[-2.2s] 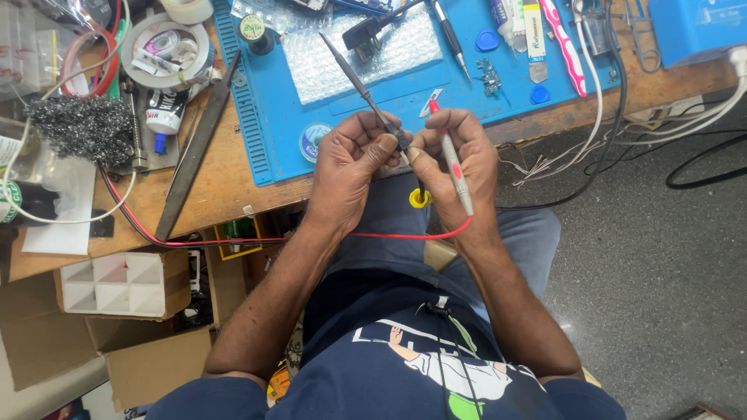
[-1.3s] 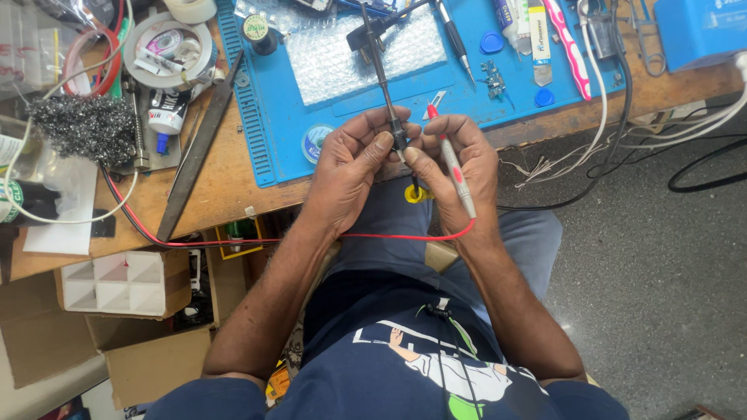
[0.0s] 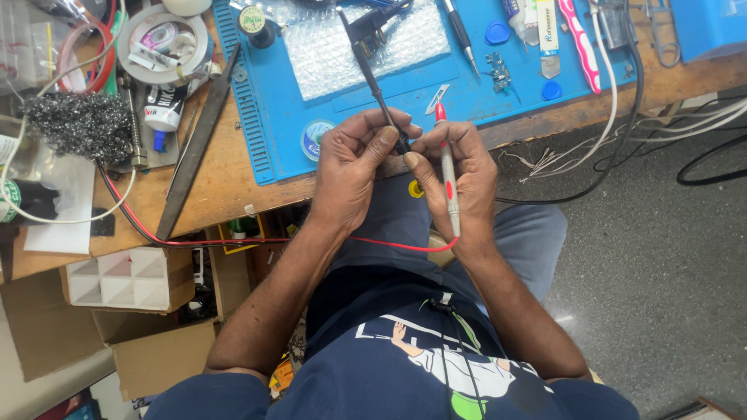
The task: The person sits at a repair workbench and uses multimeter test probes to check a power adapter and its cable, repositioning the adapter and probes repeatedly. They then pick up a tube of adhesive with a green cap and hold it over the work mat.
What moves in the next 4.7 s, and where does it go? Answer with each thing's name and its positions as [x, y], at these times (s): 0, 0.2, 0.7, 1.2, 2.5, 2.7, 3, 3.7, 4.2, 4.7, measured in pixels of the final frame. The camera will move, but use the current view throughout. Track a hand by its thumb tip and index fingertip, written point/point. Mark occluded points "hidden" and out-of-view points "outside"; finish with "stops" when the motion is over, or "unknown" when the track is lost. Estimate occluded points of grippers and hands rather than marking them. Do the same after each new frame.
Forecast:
red multimeter probe: [448, 175] [453, 172] [451, 174] [451, 182] [502, 152] [501, 134] [499, 129] [492, 115] [493, 125] [493, 135]
left hand: [392, 130]/[403, 119] [397, 135]/[407, 124] [395, 136]/[406, 125] [392, 132]/[402, 118] [390, 115]/[395, 114] stops
right hand: [408, 157]/[426, 143] [411, 159]/[430, 141] [413, 162]/[431, 140] [414, 162]/[432, 148] [451, 141]/[451, 126] [447, 135]/[443, 125] [447, 130]/[441, 123] [441, 127]/[435, 122] [443, 130]/[437, 124] [443, 137]/[438, 129]

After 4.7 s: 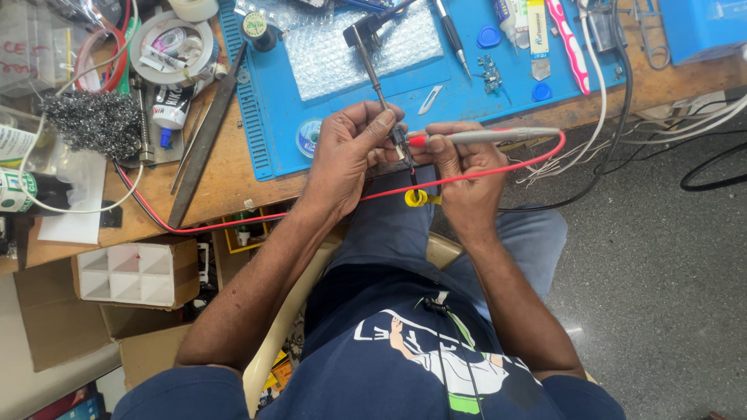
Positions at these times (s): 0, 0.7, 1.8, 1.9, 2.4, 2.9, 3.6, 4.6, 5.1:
soldering iron element with yellow collar: [383, 104] [381, 104] [407, 97] [409, 97] [429, 95] [430, 99] [443, 93] [434, 79] [436, 85]
red multimeter probe: [483, 135] [483, 138] [493, 120] [494, 120] [516, 120] [524, 124] [517, 114] stops
small metal sleeve: hidden hidden hidden hidden hidden hidden [349, 247] [314, 161] [293, 109]
left hand: [388, 113]/[399, 118] [387, 112]/[398, 119] [411, 98]/[417, 83] [403, 99]/[406, 74] [248, 84]/[252, 67] [355, 292]/[361, 265] [357, 292]/[370, 275] [285, 91]/[288, 62] outside
right hand: [435, 137]/[431, 130] [432, 137]/[430, 131] [440, 123]/[441, 116] [443, 123]/[444, 117] [461, 119]/[466, 116] [468, 125]/[471, 120] [477, 116]/[484, 108] [462, 114]/[467, 109] [466, 111]/[471, 110]

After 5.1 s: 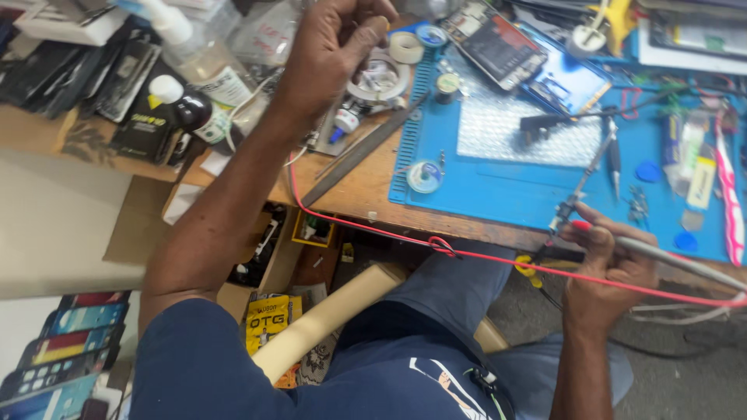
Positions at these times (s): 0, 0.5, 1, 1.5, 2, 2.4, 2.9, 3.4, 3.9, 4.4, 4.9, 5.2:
soldering iron element with yellow collar: [577, 191] [581, 191] [580, 187] [580, 188] [575, 190] [586, 195] [585, 196] [599, 201] [639, 205] [585, 195] [586, 196] [594, 199]
red multimeter probe: [654, 253] [651, 248] [651, 247] [654, 254] [635, 257] [634, 279] [648, 265] [677, 276] [711, 319] [642, 270] [647, 278] [653, 279]
black multimeter probe: hidden hidden hidden hidden hidden hidden hidden hidden hidden [377, 312] [385, 194] [558, 101]
black power plug: [538, 124] [538, 124] [538, 124] [538, 124] [538, 124] [538, 124] [538, 124] [538, 124] [538, 124] [538, 124] [538, 124] [557, 118]
left hand: [387, 34]/[392, 32] [301, 116]/[301, 103] [277, 90]/[276, 77] [328, 113]/[326, 104] [401, 119]/[403, 104] [490, 130]/[489, 117] outside [437, 297]/[419, 250] [455, 265]/[462, 261] [373, 334]/[388, 326] [436, 176]/[471, 166] [550, 126]/[570, 118]
right hand: [599, 226]/[601, 227] [602, 229]/[606, 228] [599, 224]/[601, 230] [601, 224]/[601, 225] [586, 231]/[589, 225] [588, 247]/[593, 242] [600, 234]/[604, 232] [622, 246]/[626, 239] [646, 266]/[658, 261] [597, 239]/[603, 235] stops

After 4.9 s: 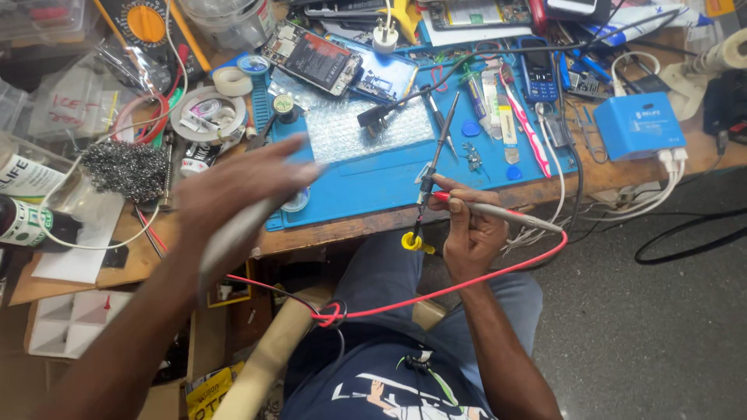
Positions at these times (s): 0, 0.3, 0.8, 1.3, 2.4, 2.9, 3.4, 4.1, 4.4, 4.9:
soldering iron element with yellow collar: [433, 163] [440, 164] [435, 162] [439, 156] [431, 166] [410, 165] stops
red multimeter probe: [498, 212] [503, 211] [496, 206] [499, 197] [500, 209] [502, 218] [488, 210] [484, 189] [479, 188] [487, 182]
black multimeter probe: [239, 228] [374, 94] [390, 101] [398, 89] [372, 149] [403, 138] [398, 135] [403, 139] [403, 138] [415, 141]
left hand: [287, 192]/[310, 173] [379, 115]/[389, 104] [379, 118]/[389, 105] [389, 112]/[395, 86] [389, 148]/[397, 150] [421, 169]/[412, 179] [423, 170]/[403, 180] [425, 174]/[410, 185] [425, 174]/[411, 187] [430, 177]/[406, 188]
right hand: [454, 199]/[458, 192] [458, 198]/[462, 191] [457, 195]/[457, 190] [458, 186]/[460, 182] [455, 200]/[458, 193] [458, 202]/[461, 195] [440, 200]/[442, 192] [433, 193]/[435, 188] [431, 191]/[437, 190] [446, 184]/[442, 182]

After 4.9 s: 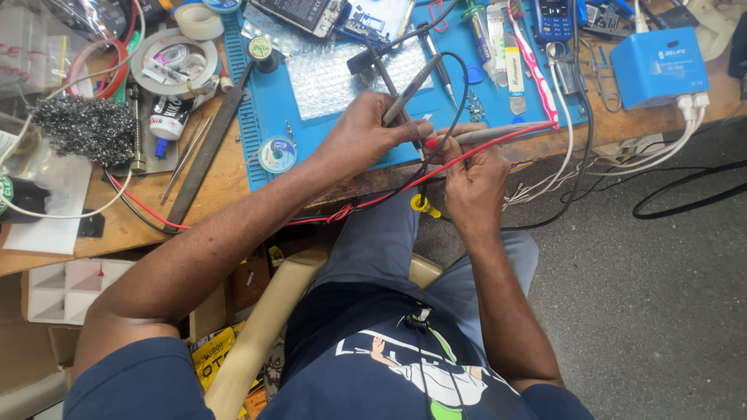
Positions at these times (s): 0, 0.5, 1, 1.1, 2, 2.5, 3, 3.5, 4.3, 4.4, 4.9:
red multimeter probe: [489, 134] [496, 128] [499, 130] [499, 130] [496, 140] [503, 140] [477, 196] [464, 189] [484, 170] stops
black multimeter probe: [411, 90] [414, 88] [418, 91] [417, 91] [421, 92] [420, 93] [399, 82] [398, 79] [405, 78] stops
left hand: [428, 130]/[402, 143] [432, 127]/[405, 140] [434, 130]/[409, 142] [434, 130]/[410, 142] [433, 126]/[409, 144] [435, 125]/[422, 138] [409, 115]/[405, 126] [406, 116]/[407, 126] [415, 111]/[413, 128] stops
right hand: [445, 137]/[440, 135] [451, 134]/[445, 133] [457, 136]/[452, 134] [457, 136]/[452, 135] [451, 143]/[448, 140] [461, 140]/[454, 138] [441, 169]/[449, 156] [426, 166]/[436, 149] [446, 156]/[451, 143] stops

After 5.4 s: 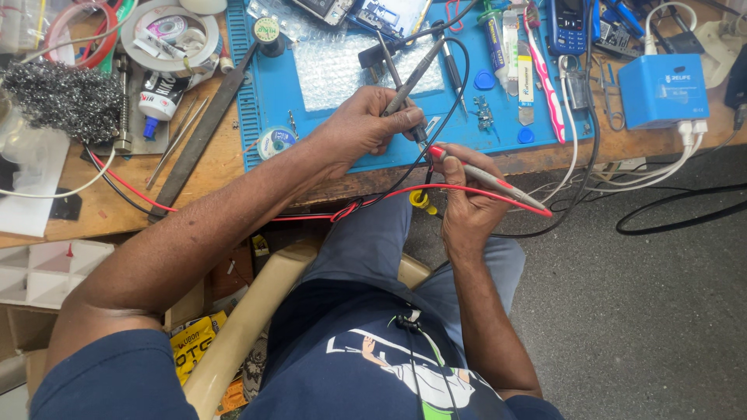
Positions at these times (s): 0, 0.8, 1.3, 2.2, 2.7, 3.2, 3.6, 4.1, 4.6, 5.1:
soldering iron element with yellow collar: [406, 104] [411, 104] [414, 103] [434, 101] [432, 101] [430, 101] [432, 101] [429, 99] [431, 101] [430, 107]
red multimeter probe: [487, 178] [494, 170] [498, 164] [509, 162] [507, 160] [506, 160] [510, 153] stops
black multimeter probe: [413, 77] [414, 80] [415, 82] [345, 68] [354, 80] [356, 71] [372, 65] [370, 64] [372, 63] [357, 64]
left hand: [422, 114]/[418, 129] [424, 113]/[418, 130] [426, 114]/[428, 127] [371, 77]/[383, 63] [367, 82]/[381, 72] [362, 82]/[379, 64] [365, 74]/[382, 56] [370, 77]/[382, 61] [373, 75]/[382, 61] [364, 74]/[374, 65]
right hand: [449, 158]/[452, 148] [451, 148]/[443, 136] [457, 145]/[450, 135] [471, 140]/[465, 134] [469, 140]/[464, 133] [469, 142]/[462, 135] [472, 134]/[467, 123] [468, 133]/[463, 125] [469, 135]/[464, 126] [474, 142]/[467, 134]

